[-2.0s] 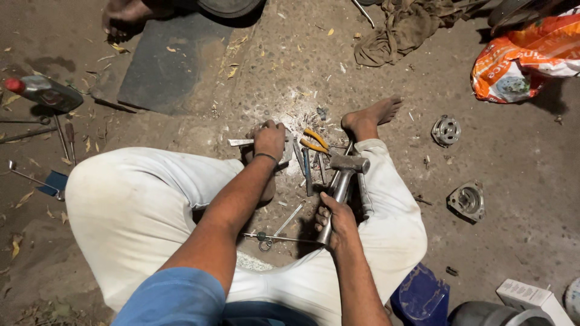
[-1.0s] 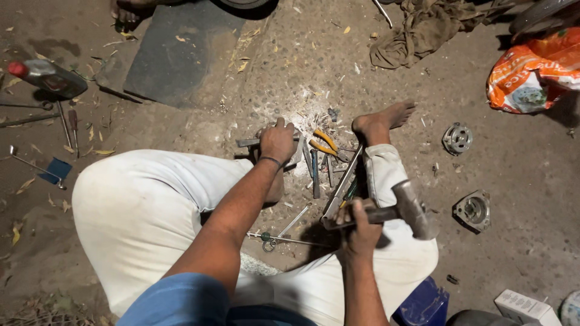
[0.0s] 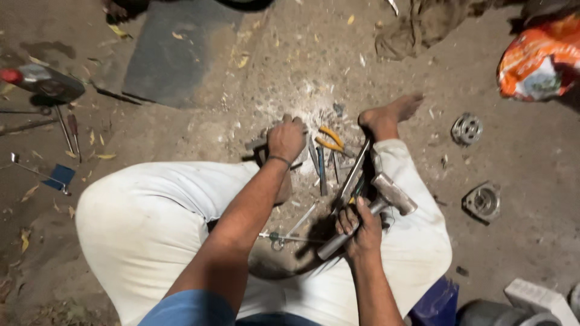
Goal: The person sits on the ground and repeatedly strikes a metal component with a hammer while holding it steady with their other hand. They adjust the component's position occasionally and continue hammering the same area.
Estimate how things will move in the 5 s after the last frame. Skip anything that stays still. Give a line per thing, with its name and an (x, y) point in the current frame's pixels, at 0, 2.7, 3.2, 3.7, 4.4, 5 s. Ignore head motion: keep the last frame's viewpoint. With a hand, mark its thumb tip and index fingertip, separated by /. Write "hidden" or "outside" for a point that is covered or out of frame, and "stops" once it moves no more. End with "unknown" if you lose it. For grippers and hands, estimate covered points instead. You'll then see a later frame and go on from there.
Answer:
steel sledge hammer: (375, 208) (386, 195) (421, 206) (496, 238) (371, 200) (369, 199)
flat steel chisel: (270, 140) (316, 146) (315, 147) (317, 149) (311, 178) (245, 128)
left hand: (300, 130)/(299, 126) (341, 144)/(337, 141) (340, 144)/(335, 140) (339, 148)/(338, 145) (323, 186)/(325, 183) (271, 142)/(272, 134)
right hand: (360, 198)/(359, 209) (374, 191)/(381, 190) (367, 187)/(380, 187) (507, 237)/(518, 236) (349, 195)/(354, 207) (350, 199)/(354, 206)

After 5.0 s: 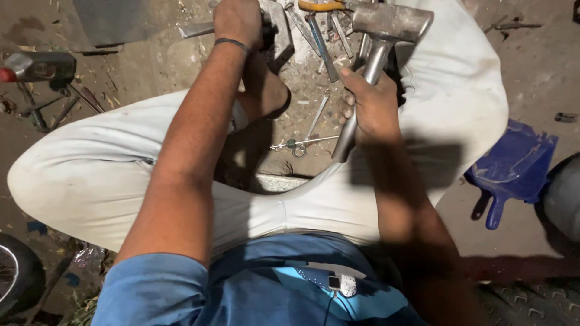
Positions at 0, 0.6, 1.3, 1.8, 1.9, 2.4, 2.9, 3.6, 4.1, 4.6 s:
steel sledge hammer: (375, 62) (371, 63) (366, 63) (367, 62) (372, 62) (373, 60) (541, 74) (433, 31) (367, 42) (383, 52)
flat steel chisel: (213, 26) (219, 38) (223, 35) (271, 11) (287, 19) (299, 28) (297, 15) (286, 11) (287, 3) (198, 23)
round metal motor component: (270, 32) (271, 29) (268, 26) (266, 22) (266, 21) (264, 16) stops
left hand: (253, 30)/(249, 19) (248, 15)/(249, 13) (248, 6)/(245, 5) (297, 2)/outside (317, 24)/(314, 20) (326, 31)/(323, 24) (320, 10)/(320, 7) outside outside outside
right hand: (345, 72)/(355, 80) (340, 73)/(351, 78) (336, 74)/(345, 78) (340, 72)/(348, 78) (346, 68)/(355, 76) (348, 65)/(356, 76) (474, 69)/(474, 84) (396, 42)/(415, 52) (339, 60)/(347, 62) (351, 63)/(358, 73)

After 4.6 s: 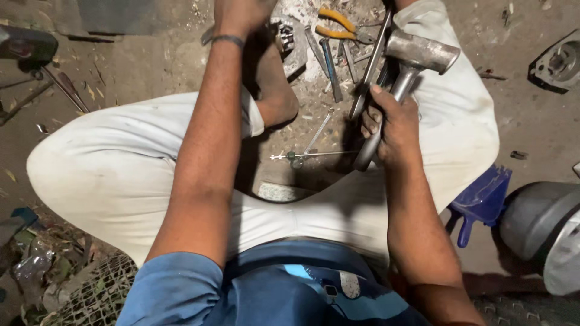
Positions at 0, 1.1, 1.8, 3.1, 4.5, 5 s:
steel sledge hammer: (403, 84) (396, 87) (401, 84) (390, 84) (367, 67) (453, 95)
flat steel chisel: (217, 30) (244, 52) (317, 52) (319, 44) (317, 32) (317, 31)
left hand: (273, 3)/outside (275, 30)/(273, 17) (340, 63)/(344, 60) (349, 38)/(346, 42) (345, 24)/(342, 22) (343, 20)/(342, 17)
right hand: (375, 89)/(379, 98) (368, 92)/(367, 97) (375, 86)/(381, 98) (365, 87)/(372, 95) (347, 73)/(354, 80) (410, 64)/(405, 70)

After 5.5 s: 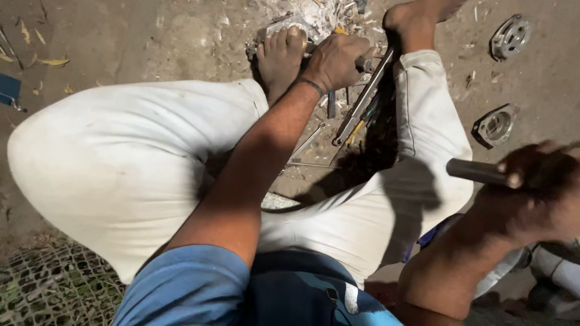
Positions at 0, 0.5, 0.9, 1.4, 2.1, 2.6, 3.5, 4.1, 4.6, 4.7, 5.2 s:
steel sledge hammer: (535, 178) (434, 119) (409, 119) (441, 134) (504, 164) (412, 130) (414, 130) (409, 128) (409, 128) (409, 128) (402, 126)
flat steel chisel: (337, 56) (336, 60) (339, 59) (337, 57) (337, 57) (322, 75) (245, 40) (250, 51) (316, 45) (328, 54) (335, 66)
round metal motor component: (299, 36) (299, 36) (299, 36) (299, 36) (299, 36) (299, 36) (294, 50) (298, 54) (298, 44) stops
left hand: (353, 61)/(361, 56) (353, 66)/(362, 59) (367, 52)/(359, 56) (357, 55)/(358, 55) (365, 52)/(362, 51) (346, 90)/(346, 88) (283, 60)/(283, 32) (289, 55)/(288, 31) (347, 49)/(334, 51) (361, 62)/(348, 60) (357, 78)/(358, 73)
right hand: (570, 160)/(521, 171) (402, 119)/(408, 127) (399, 108)/(398, 115) unknown

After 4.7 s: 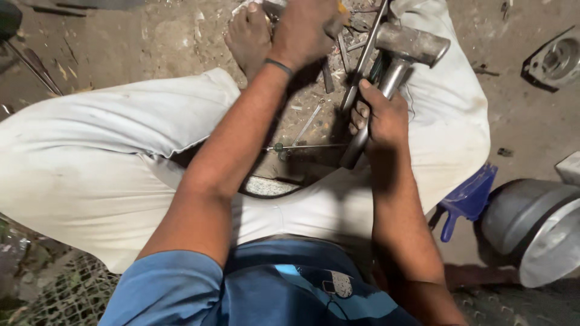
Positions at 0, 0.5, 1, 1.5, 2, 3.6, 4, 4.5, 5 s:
steel sledge hammer: (392, 79) (384, 78) (419, 75) (470, 91) (397, 68) (375, 47) (358, 49) (359, 51) (368, 59)
flat steel chisel: (299, 18) (310, 29) (312, 20) (314, 16) (309, 17) hidden (230, 30) (229, 31) (239, 41)
round metal motor component: (270, 16) (270, 16) (270, 16) (270, 16) (270, 16) (270, 16) (284, 32) (288, 37) (310, 38)
left hand: (337, 17)/(324, 18) (338, 37)/(336, 30) (340, 12)/(338, 14) (338, 9)/(338, 8) (334, 11)/(335, 7) outside (273, 13)/(272, 2) (270, 16)/(270, 8) (293, 20)/outside
right hand: (364, 83)/(367, 94) (356, 82)/(362, 93) (383, 76)/(392, 89) (424, 79)/(422, 91) (370, 71)/(384, 75) (346, 50)/(354, 57) (333, 50)/(340, 62) (338, 49)/(342, 63) (354, 47)/(353, 57)

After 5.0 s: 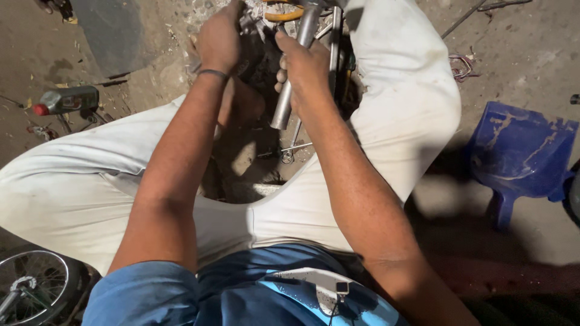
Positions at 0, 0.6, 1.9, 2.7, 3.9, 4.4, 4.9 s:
steel sledge hammer: (304, 41) (306, 41) (309, 39) (307, 48) (306, 54) (313, 43) (319, 28)
flat steel chisel: (201, 65) hidden (187, 52) (183, 63) (196, 61) (215, 43) (236, 23)
round metal motor component: (246, 41) (232, 43) (233, 45) (232, 45) (233, 43) (229, 44) hidden
left hand: (244, 29)/(239, 9) (251, 0)/outside (223, 29)/(217, 26) (218, 24)/(215, 23) (233, 39)/(222, 30) unknown
right hand: (279, 35)/(289, 45) (282, 31)/(291, 46) (287, 27)/(295, 42) (290, 28)/(293, 42) (288, 31)/(293, 46) (292, 27)/(298, 38) (301, 27)/(314, 45)

